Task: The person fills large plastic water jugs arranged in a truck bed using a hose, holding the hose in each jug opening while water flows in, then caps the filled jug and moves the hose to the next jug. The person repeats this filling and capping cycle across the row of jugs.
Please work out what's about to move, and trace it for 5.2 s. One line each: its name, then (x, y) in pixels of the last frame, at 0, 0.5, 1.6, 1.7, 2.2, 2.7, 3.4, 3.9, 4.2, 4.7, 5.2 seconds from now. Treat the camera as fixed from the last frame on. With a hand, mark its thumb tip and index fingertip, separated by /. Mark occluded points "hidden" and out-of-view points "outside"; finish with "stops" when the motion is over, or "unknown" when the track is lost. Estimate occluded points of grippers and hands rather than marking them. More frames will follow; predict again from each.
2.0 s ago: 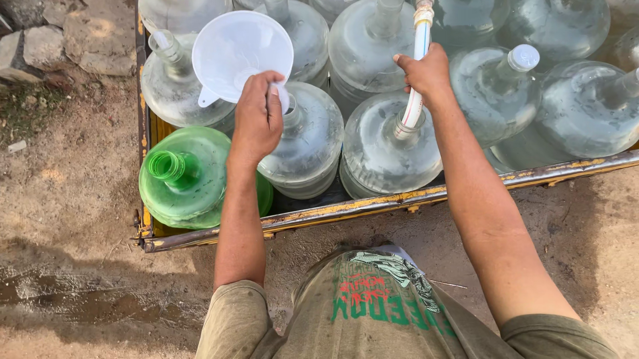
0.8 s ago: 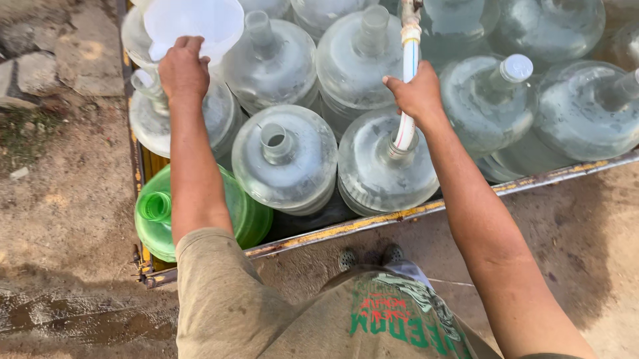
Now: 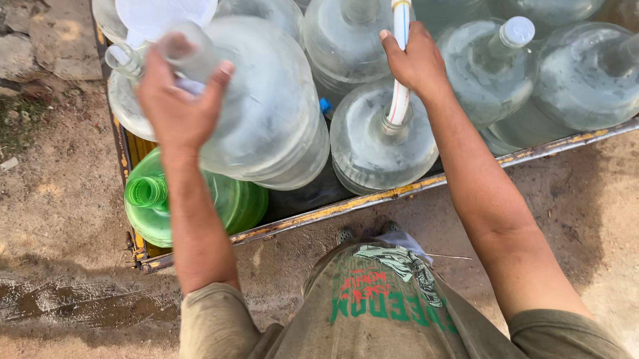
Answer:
clear water jug with blue tap: (255, 105) (147, 122) (168, 149) (168, 147) (189, 145) (247, 100) (275, 135) stops
pale lavender jug cap: (190, 88) outside (82, 250) (78, 248) (98, 241) (197, 109) (316, 163) (352, 129) (334, 135) (345, 139) (349, 132)
left hand: (225, 71)/(188, 48) (41, 175)/outside (110, 210)/(8, 189) (109, 207)/(4, 187) (131, 200)/(24, 183) (229, 92)/(170, 76) (291, 148)/(296, 148) (349, 131)/(344, 116) (329, 124)/(331, 116) (342, 125)/(347, 120) (357, 125)/(357, 123)
right hand: (386, 35)/(408, 32) (297, 52)/(308, 51) (282, 46)/(282, 36) (283, 52)/(294, 45) (284, 45)/(297, 46) outside (372, 41)/(394, 28) (378, 35)/(391, 34) (383, 37)/(393, 33) (371, 55)/(393, 44) (371, 56)/(394, 43)

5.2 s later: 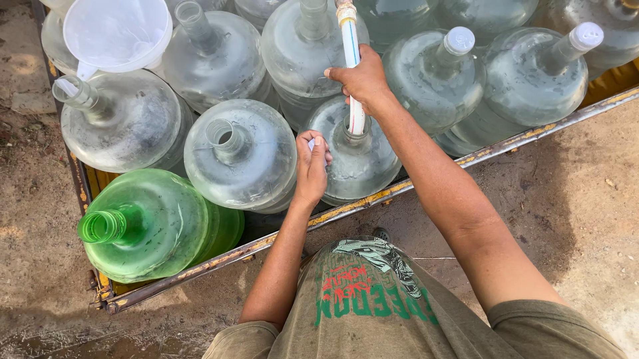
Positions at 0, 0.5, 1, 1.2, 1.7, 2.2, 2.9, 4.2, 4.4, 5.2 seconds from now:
white water hose: (351, 52) (353, 46) outside outside outside outside outside outside outside outside
pale lavender jug cap: (313, 147) (330, 132) (352, 136) hidden hidden hidden (364, 129) stops
left hand: (320, 139)/(321, 137) (341, 128)/(333, 121) (364, 137)/(347, 119) (376, 134)/(366, 113) (364, 146)/(360, 122) (369, 150)/(371, 130) outside outside outside outside
right hand: (327, 72)/(347, 58) (328, 66)/(348, 51) (318, 12)/(337, 0) outside unknown

